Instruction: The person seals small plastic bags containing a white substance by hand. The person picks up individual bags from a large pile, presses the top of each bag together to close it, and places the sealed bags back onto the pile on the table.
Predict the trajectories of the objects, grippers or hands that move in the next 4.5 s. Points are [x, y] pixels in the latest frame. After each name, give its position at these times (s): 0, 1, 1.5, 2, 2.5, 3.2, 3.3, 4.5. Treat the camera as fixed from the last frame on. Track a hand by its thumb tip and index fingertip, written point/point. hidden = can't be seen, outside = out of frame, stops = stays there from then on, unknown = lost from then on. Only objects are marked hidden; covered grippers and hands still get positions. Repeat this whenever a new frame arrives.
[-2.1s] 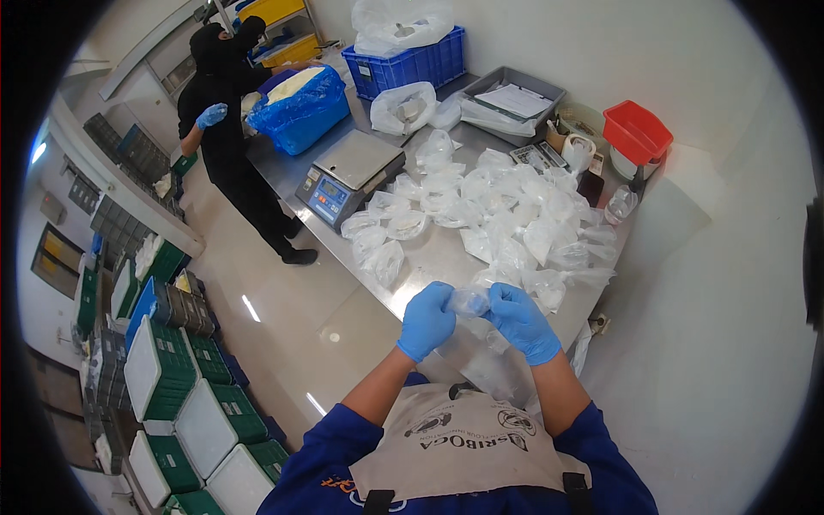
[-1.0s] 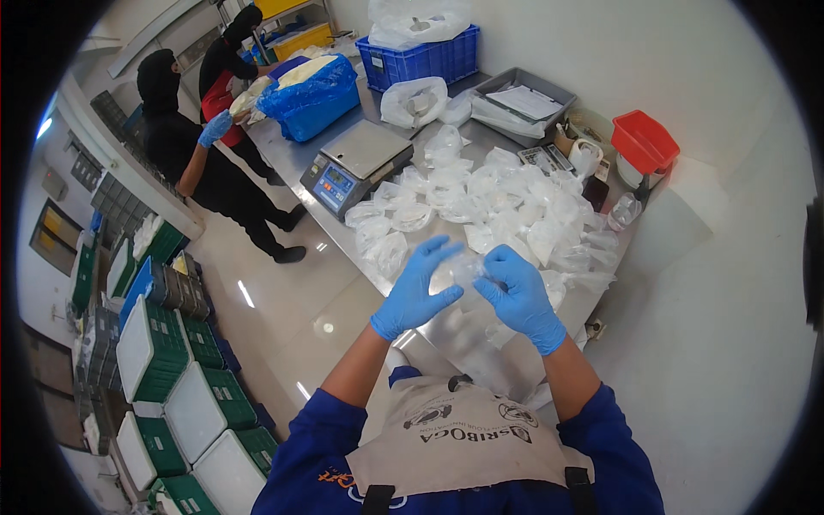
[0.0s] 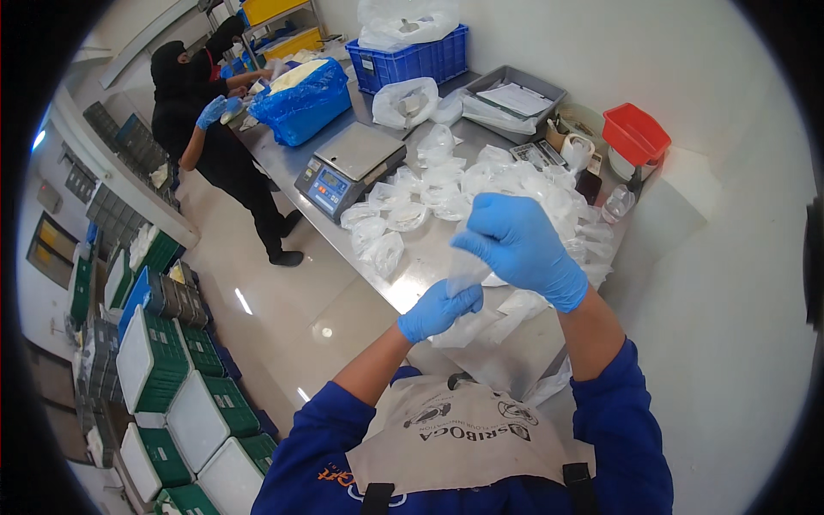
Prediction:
small clear bag of white powder: [463, 303] [443, 310] [445, 282] [450, 300] [457, 270] [458, 292] [465, 292] [541, 226]
left hand: [479, 290]/[475, 306] [440, 257]/[437, 254] [443, 254]/[440, 256] [446, 283]/[457, 281] [458, 263]/[463, 253] [453, 281]/[462, 275] [465, 284]/[472, 277] [371, 266]/[359, 263]
right hand: [458, 242]/[476, 244] [458, 339]/[447, 344] [476, 286]/[472, 297] [461, 284]/[455, 284] [456, 273]/[474, 230] [465, 300]/[460, 273] [469, 289]/[465, 277] [534, 236]/[550, 219]

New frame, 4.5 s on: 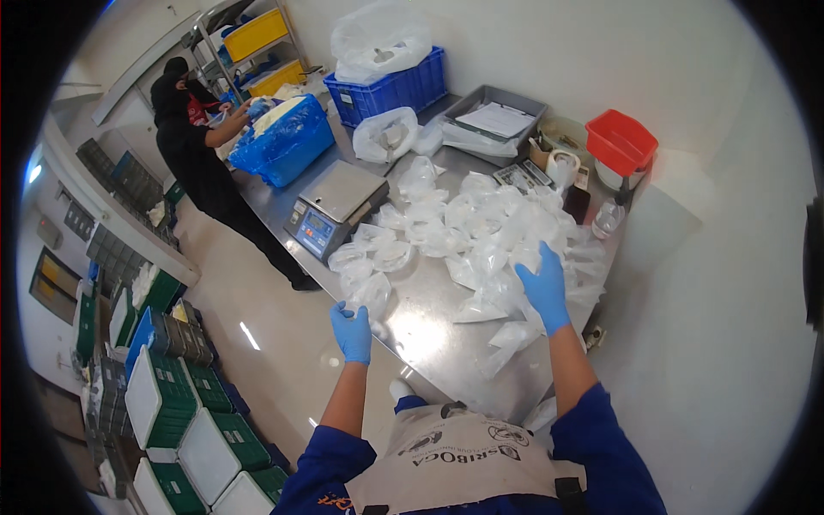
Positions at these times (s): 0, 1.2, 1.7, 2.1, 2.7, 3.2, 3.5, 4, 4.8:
small clear bag of white powder: [369, 295] [440, 348] [455, 348] [464, 343] [460, 330] [434, 349] [430, 334] [436, 339] [452, 347]
left hand: [364, 306]/[352, 303] [432, 329]/[423, 325] [434, 338]/[430, 333] [453, 331]/[451, 316] [437, 336]/[447, 308] [418, 322]/[413, 309] [417, 325]/[414, 313] [471, 352]/[478, 324] [465, 347]/[466, 361]
right hand: [521, 266]/[537, 247] [462, 331]/[462, 325] [469, 338]/[475, 332] [468, 318]/[470, 314] [483, 304]/[480, 295] [457, 326]/[468, 338] [450, 337]/[458, 330] [433, 308]/[431, 302] [486, 279]/[485, 263]

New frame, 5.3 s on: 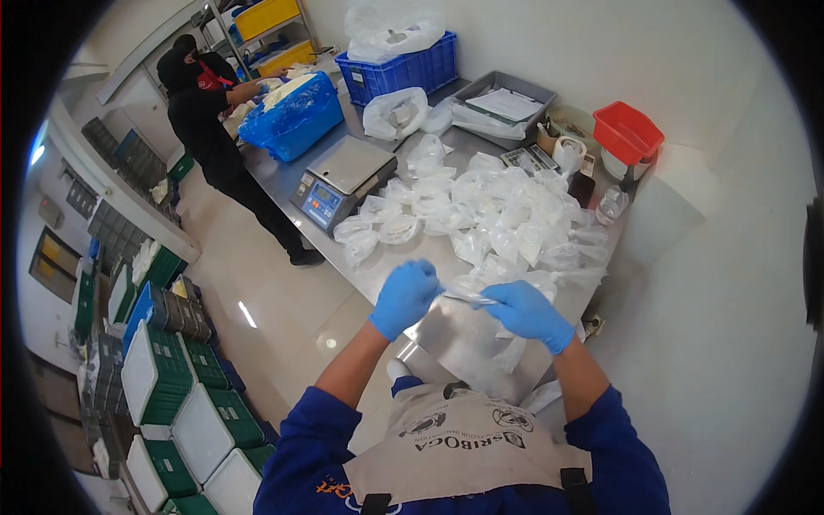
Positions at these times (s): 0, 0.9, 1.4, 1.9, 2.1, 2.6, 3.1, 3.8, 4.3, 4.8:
small clear bag of white powder: [463, 301] [459, 307] [458, 326] [471, 331] [463, 315] [738, 343] hidden hidden hidden hidden
left hand: [443, 283]/[439, 283] [451, 293]/[459, 291] [447, 305]/[458, 299] [458, 329]/[463, 332] [450, 319]/[456, 316] [408, 297]/[413, 290] [376, 233]/[374, 222] [345, 276]/[347, 278] [442, 324]/[440, 322] [440, 342]/[439, 342]
right hand: [488, 309]/[478, 302] [468, 283]/[474, 251] [461, 299]/[461, 294] [475, 293]/[477, 287] [467, 310]/[467, 293] [730, 322]/[749, 318] [598, 341]/[612, 324] [394, 314]/[397, 309] [460, 338]/[459, 335] [482, 381]/[481, 381]

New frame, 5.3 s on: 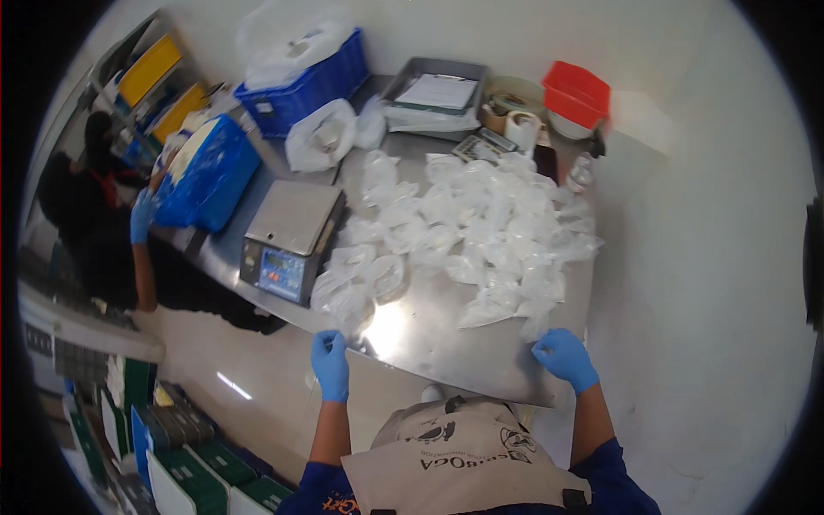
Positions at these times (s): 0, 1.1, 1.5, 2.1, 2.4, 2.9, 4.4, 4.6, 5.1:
small clear bag of white powder: [349, 308] [426, 340] [427, 334] [460, 340] [463, 353] [427, 328] [430, 362] [427, 333] [449, 327]
left hand: [341, 335]/[339, 333] [416, 353]/[419, 352] [405, 320]/[399, 313] [436, 332]/[441, 326] [459, 362]/[453, 359] [411, 323]/[407, 309] [443, 351]/[438, 350] [435, 304]/[441, 295] [453, 313]/[458, 306]
right hand: [538, 354]/[540, 353] [437, 341]/[432, 330] [450, 336]/[458, 339] [477, 345]/[481, 338] [494, 322]/[489, 314] [447, 342]/[445, 328] [505, 335]/[493, 318] [440, 376]/[429, 377] [455, 339]/[458, 301]

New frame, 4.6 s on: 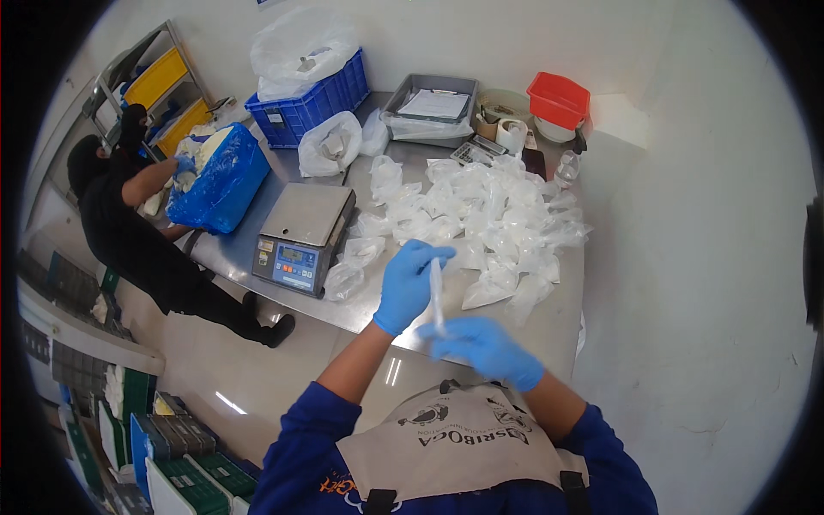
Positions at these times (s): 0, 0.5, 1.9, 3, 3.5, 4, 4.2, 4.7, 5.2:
small clear bag of white powder: [438, 303] [458, 297] [458, 286] hidden hidden hidden hidden hidden hidden
small clear bag of white powder: [413, 273] [413, 273] [413, 273] [433, 299] [438, 306] [445, 307] [464, 313] [445, 293] [445, 302]
left hand: [445, 271]/[449, 264] [460, 283]/[464, 278] [471, 309]/[476, 302] [411, 297]/[414, 301] [415, 312]/[411, 299] [440, 311]/[437, 287] [448, 316]/[454, 291] [440, 293]/[434, 265] [444, 310]/[446, 286]
right hand: [453, 338]/[442, 342] [464, 305]/[465, 264] [475, 317]/[475, 291] [468, 312]/[463, 304] [463, 298]/[467, 294] [473, 310]/[471, 309] [474, 304]/[476, 301] [448, 314]/[454, 305] [461, 293]/[463, 291]

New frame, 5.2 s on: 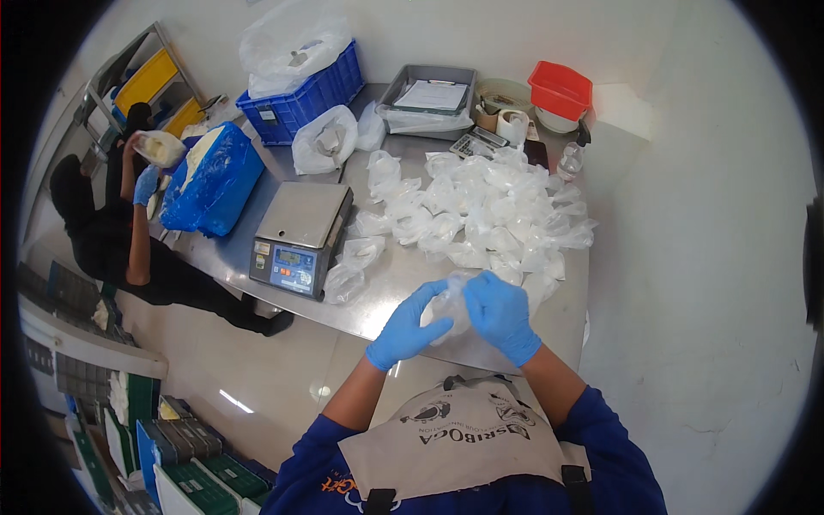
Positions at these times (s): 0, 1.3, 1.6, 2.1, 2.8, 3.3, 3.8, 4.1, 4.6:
small clear bag of white powder: [451, 309] [477, 318] [477, 319] [473, 321] [478, 326] [452, 351] [482, 323] [458, 314] [474, 284]
left hand: [449, 315]/[450, 290] [480, 305]/[484, 313] [485, 303]/[488, 313] [481, 303]/[486, 317] [487, 323]/[487, 336] [470, 332]/[463, 347] [472, 297]/[483, 289] [461, 290]/[465, 288] [467, 284]/[474, 279]
right hand: [466, 297]/[469, 295] [489, 283]/[508, 266] [499, 291]/[515, 276] [506, 287]/[506, 284] [533, 276]/[535, 281] [507, 313]/[498, 301] [444, 345]/[436, 337] [473, 311]/[466, 274] [489, 290]/[503, 238]

